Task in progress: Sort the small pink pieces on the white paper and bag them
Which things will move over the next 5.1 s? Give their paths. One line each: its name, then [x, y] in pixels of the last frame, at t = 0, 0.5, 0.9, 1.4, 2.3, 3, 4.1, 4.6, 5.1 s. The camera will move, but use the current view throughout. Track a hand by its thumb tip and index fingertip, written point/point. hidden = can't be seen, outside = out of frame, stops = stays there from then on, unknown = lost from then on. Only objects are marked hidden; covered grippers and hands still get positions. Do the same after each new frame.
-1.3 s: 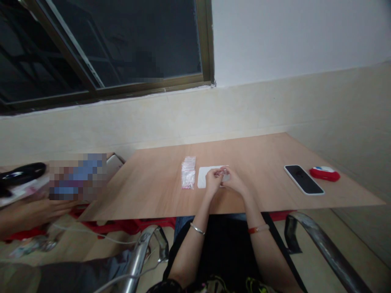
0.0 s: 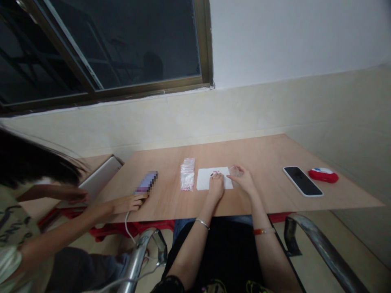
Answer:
small clear zip bag: [235, 173] [234, 171] [228, 174] [228, 173] [230, 171] [231, 171] [226, 173] stops
left hand: [221, 180]/[225, 177] [217, 179]/[219, 178] [214, 166]/[212, 161] [215, 170]/[216, 165] [216, 166]/[214, 161] [216, 170]/[215, 165] [221, 165]/[220, 160] [215, 173]/[217, 171] [162, 200]/[164, 204]
right hand: [228, 175]/[233, 167] [227, 175]/[232, 166] [221, 178]/[226, 167] [221, 175]/[225, 167] [224, 172]/[230, 164] [224, 171]/[230, 163] [220, 174]/[226, 165] stops

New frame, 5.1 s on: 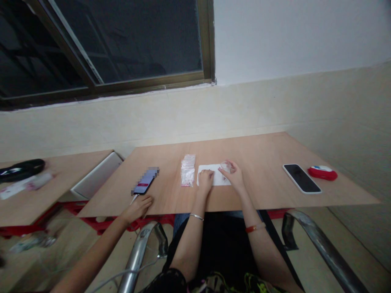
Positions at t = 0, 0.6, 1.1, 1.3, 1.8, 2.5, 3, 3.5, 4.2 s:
left hand: [163, 194]/[164, 198] [154, 196]/[153, 198] [225, 164]/[227, 161] [213, 162]/[215, 158] [226, 172]/[225, 165] [223, 169]/[225, 170] [224, 162]/[223, 156] [178, 168]/[178, 165] [160, 185]/[161, 179]

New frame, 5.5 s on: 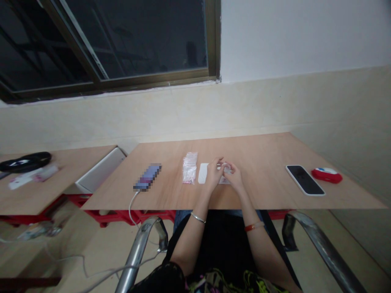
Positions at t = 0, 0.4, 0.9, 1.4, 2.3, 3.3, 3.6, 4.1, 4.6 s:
left hand: [225, 165]/[224, 158] [215, 172]/[217, 165] [209, 171]/[212, 167] [224, 163]/[225, 159] [222, 165]/[222, 166] stops
right hand: [222, 171]/[224, 163] [223, 170]/[228, 162] [223, 170]/[228, 162] [221, 171]/[223, 164] [221, 171]/[227, 161] [227, 166]/[224, 166] [228, 165]/[227, 165] [229, 165]/[228, 166] [225, 165]/[223, 166]

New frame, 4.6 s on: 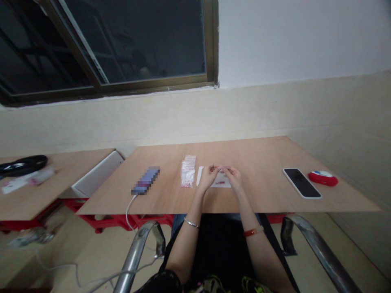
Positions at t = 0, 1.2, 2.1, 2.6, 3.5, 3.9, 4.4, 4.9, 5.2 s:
small clear zip bag: [221, 177] [218, 176] [200, 179] [188, 180] stops
left hand: [222, 168]/[222, 170] [218, 166]/[219, 171] [196, 182]/[196, 180] [181, 181]/[182, 179] [183, 182]/[183, 180] [184, 182]/[184, 180] [183, 175]/[182, 173] [222, 185]/[226, 194] [222, 200]/[224, 219]
right hand: [223, 168]/[221, 169] [222, 168]/[219, 169] [209, 178]/[209, 173] [194, 186]/[193, 183] [189, 187]/[187, 177] [192, 184]/[190, 175] [195, 181]/[194, 176] unknown

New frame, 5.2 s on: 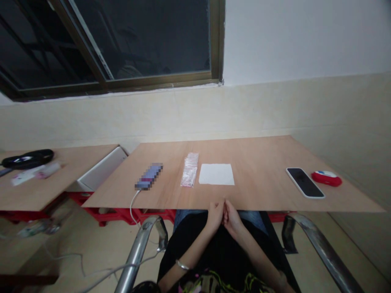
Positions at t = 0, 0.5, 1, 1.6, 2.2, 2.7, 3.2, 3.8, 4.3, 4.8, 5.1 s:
left hand: [224, 197]/[225, 215] [223, 202]/[226, 219] [222, 202]/[225, 218] [220, 203]/[223, 219] [218, 202]/[222, 220] [220, 203]/[225, 218] [221, 204]/[226, 218] [204, 195]/[207, 203] [186, 184]/[179, 177] [183, 183]/[180, 182] [182, 181]/[181, 181]
right hand: [224, 199]/[224, 213] [219, 207]/[218, 214] [220, 207]/[218, 214] [219, 207]/[217, 215] [219, 207]/[218, 214] [220, 207]/[218, 213] [219, 207]/[218, 212] [217, 207]/[217, 216] [208, 206]/[208, 218] [214, 191]/[213, 198] [215, 186]/[214, 193]

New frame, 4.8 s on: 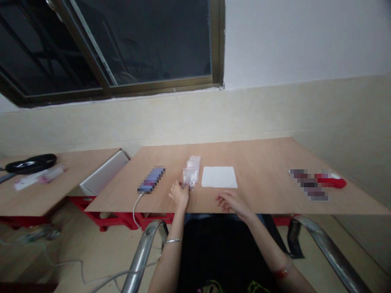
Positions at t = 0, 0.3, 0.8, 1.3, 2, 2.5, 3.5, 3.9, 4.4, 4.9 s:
small clear zip bag: [190, 177] [190, 176] [222, 180] [228, 163] [222, 175] [221, 177] [221, 176] [225, 173] [228, 171] [221, 168]
left hand: [187, 186]/[183, 185] [185, 184]/[184, 184] [215, 184]/[217, 183] [212, 161]/[216, 155] [225, 171]/[226, 175] [221, 170]/[222, 179] [221, 176]/[224, 170] [222, 175]/[229, 166] [214, 168]/[217, 166] [218, 172]/[221, 170]
right hand: [218, 194]/[217, 201] [219, 189]/[218, 196] [229, 169]/[223, 180] [226, 161]/[226, 164] [223, 168]/[223, 172] [221, 169]/[221, 174] [224, 172]/[225, 177] [227, 162]/[223, 169] [229, 163]/[231, 161] [215, 171]/[228, 158]

